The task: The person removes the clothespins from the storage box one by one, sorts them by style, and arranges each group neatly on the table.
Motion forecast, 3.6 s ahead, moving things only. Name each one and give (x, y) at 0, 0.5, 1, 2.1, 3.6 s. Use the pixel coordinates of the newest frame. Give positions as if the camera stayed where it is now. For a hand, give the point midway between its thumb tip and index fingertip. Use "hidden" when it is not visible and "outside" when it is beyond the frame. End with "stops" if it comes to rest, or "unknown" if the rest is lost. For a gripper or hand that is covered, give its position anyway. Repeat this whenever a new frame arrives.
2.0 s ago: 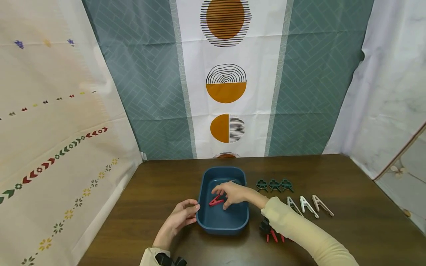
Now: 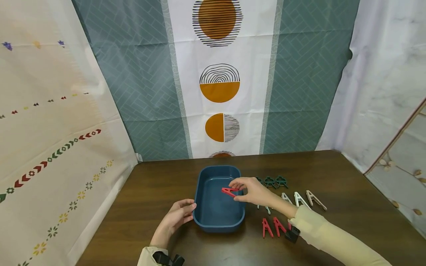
red plastic clothespin: (230, 191) (248, 192) (257, 197) (284, 207) (306, 223)
right hand: (230, 194) (247, 195) (256, 201) (283, 210) (301, 225)

